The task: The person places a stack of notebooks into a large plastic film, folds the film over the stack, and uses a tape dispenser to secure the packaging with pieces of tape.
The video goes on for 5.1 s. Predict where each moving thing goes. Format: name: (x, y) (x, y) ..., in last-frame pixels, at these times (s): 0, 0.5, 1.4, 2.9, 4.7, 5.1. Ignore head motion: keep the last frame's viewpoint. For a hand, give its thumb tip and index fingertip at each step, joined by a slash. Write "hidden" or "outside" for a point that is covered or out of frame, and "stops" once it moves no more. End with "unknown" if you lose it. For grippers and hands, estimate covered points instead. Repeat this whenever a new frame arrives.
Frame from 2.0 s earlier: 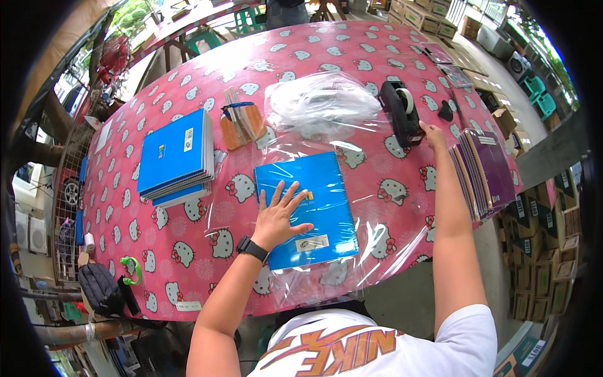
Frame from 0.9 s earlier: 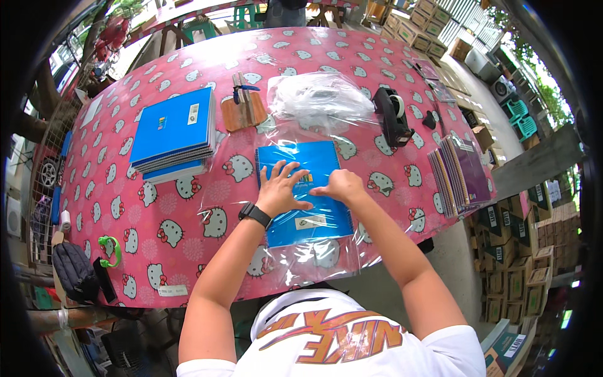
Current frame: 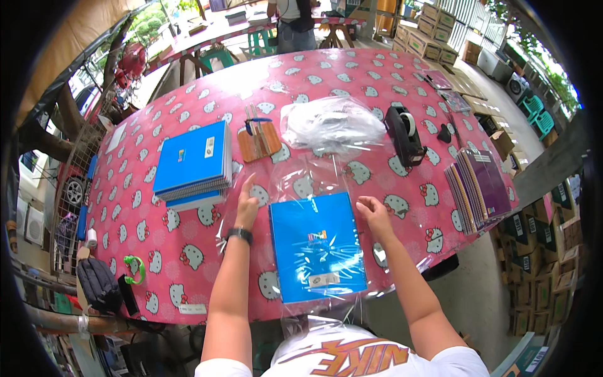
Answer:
left hand: (267, 191)/(264, 177) (270, 163)/(274, 161) (294, 207)/(291, 190) (291, 198)/(291, 189) (292, 178)/(294, 187) (296, 193)/(293, 200)
right hand: (361, 207)/(363, 200) (355, 189)/(355, 187) (344, 192)/(343, 190) (339, 187)/(337, 185) (341, 187)/(341, 193) (336, 193)/(339, 194)

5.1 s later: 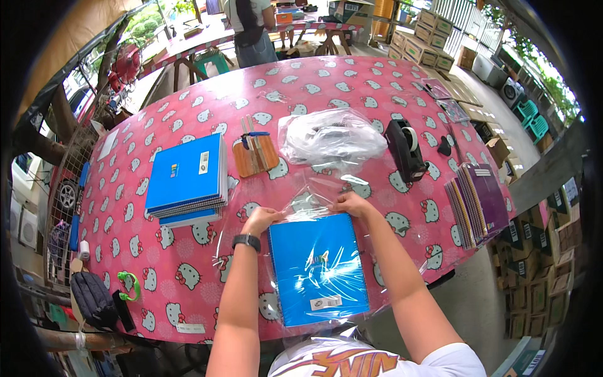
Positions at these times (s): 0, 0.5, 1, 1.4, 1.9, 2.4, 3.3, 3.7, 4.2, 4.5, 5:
clear plastic film: (318, 258) (317, 262) (318, 265) (317, 269) (314, 266) (311, 269) (312, 273) (313, 274) (312, 273) (314, 275) (319, 269)
left hand: (286, 211)/(284, 218) (283, 223)/(275, 219) (293, 223)/(290, 224) (299, 220)/(295, 221) (293, 223)/(284, 221) (284, 225)/(262, 219) (303, 246)/(301, 233) (299, 245)/(298, 238) (300, 245)/(299, 237) (298, 245)/(296, 238) (298, 239)/(284, 219)
right hand: (328, 209)/(331, 210) (304, 224)/(308, 219) (326, 215)/(327, 216) (305, 219)/(312, 217) (305, 204)/(308, 198) (300, 232)/(300, 228) (338, 202)/(338, 205) (415, 157)/(418, 155) (418, 174)/(417, 177) (324, 206)/(323, 211) (328, 246)/(347, 231)

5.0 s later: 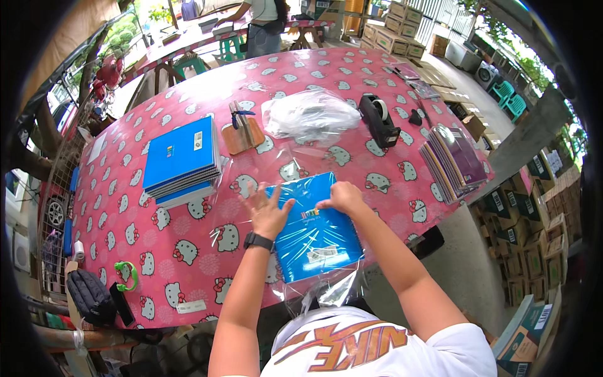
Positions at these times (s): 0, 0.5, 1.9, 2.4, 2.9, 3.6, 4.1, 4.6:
stack of blue spiral notebooks: (313, 226) (319, 215) (324, 171) (335, 168) (335, 168) (324, 174) (323, 182) (329, 181)
clear plastic film: (315, 232) (315, 227) (314, 171) (313, 145) (330, 159) (321, 165) (321, 171) (327, 174)
left hand: (293, 203)/(278, 186) (256, 241)/(257, 218) (258, 170)/(265, 165) (265, 101)/(258, 96) (289, 206)/(283, 189) (289, 226)/(284, 182) (287, 228)/(285, 180) (303, 237)/(339, 187)
right hand: (322, 208)/(337, 195) (377, 215)/(370, 195) (361, 149)/(355, 144) (358, 89)/(346, 84) (386, 178)/(376, 143) (373, 204)/(355, 174) (378, 218)/(349, 193) (379, 224)/(340, 197)

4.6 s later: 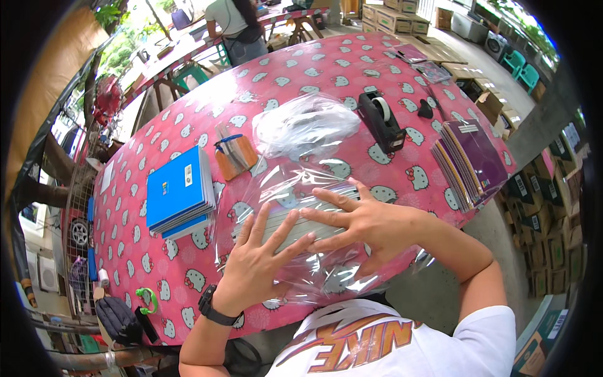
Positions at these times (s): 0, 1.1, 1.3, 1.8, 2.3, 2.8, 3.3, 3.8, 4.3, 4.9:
clear plastic film: (301, 217) (305, 217) (297, 214) (299, 210) (297, 207) (292, 205) (294, 207) (295, 208) (297, 229) (297, 221)
left hand: (284, 282)/(313, 235) (281, 282)/(311, 236) (285, 279)/(315, 235) (273, 263)/(283, 220) (248, 218)/(246, 204) (262, 218)/(263, 192) (272, 223)/(271, 191) (279, 221)/(279, 197) (284, 246)/(287, 228) (278, 228)/(272, 209)
right hand: (366, 264)/(317, 244) (327, 179)/(334, 190) (292, 222)/(311, 216) (332, 211)/(351, 187) (342, 164)/(336, 154) (298, 193)/(294, 183) (293, 176)/(284, 176) (317, 208)/(302, 189) (334, 231)/(314, 223) (324, 232)/(325, 214)

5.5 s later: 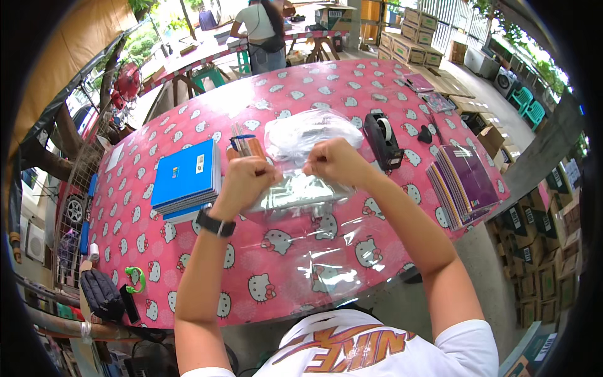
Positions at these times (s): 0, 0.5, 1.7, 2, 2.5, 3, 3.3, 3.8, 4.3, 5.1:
stack of blue spiral notebooks: (300, 192) (305, 222) (303, 224) (303, 224) (309, 220) (306, 222) (304, 222) (304, 223) (421, 185) (476, 173)
clear plastic film: (298, 188) (306, 226) (303, 224) (302, 224) (309, 220) (306, 222) (304, 221) (304, 222) (420, 185) (476, 173)
left hand: (279, 180)/(276, 177) (302, 273)/(303, 271) (303, 262)/(254, 242) (301, 263)/(254, 242) (307, 258)/(263, 234) (308, 259)/(261, 238) (312, 255)/(261, 237) (286, 234)/(271, 225) (353, 244)/(346, 205) (315, 260)/(294, 245)
right hand: (308, 177)/(313, 175) (321, 268)/(318, 260) (388, 156)/(394, 153) (392, 145)/(396, 149) (397, 160)/(398, 164) (316, 257)/(324, 244) (321, 237)/(321, 210) (329, 227)/(330, 212) (458, 197)/(463, 168) (362, 226)/(362, 203)

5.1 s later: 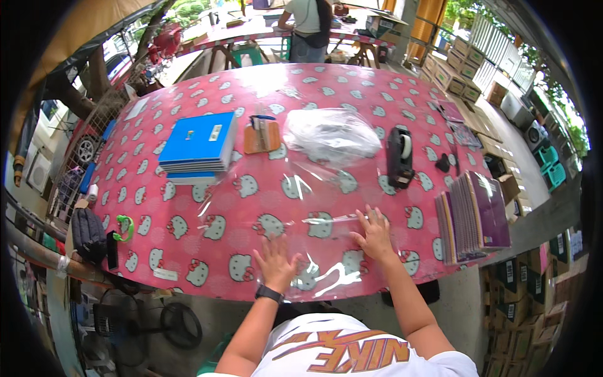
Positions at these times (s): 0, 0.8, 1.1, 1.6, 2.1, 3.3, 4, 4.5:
stack of blue spiral notebooks: (199, 142) (199, 142) (199, 142) (202, 145) (200, 204) (298, 219) stops
clear plastic film: (306, 231) (297, 235) (293, 224) (301, 233) (301, 233) (301, 233) (301, 233) (305, 229)
left hand: (300, 256)/(284, 236) (211, 218)/(211, 223) (211, 220)/(212, 222) (198, 203)/(192, 197) (171, 223)/(183, 215) (277, 230)/(265, 219) (254, 216)/(258, 222) (253, 218)/(259, 223)
right hand: (355, 234)/(361, 212) (359, 238)/(368, 217) (356, 231)/(362, 211) (223, 153)/(231, 158) (257, 183)/(235, 195) (326, 228)/(332, 213) (318, 217)/(325, 217) (379, 233)/(383, 234)

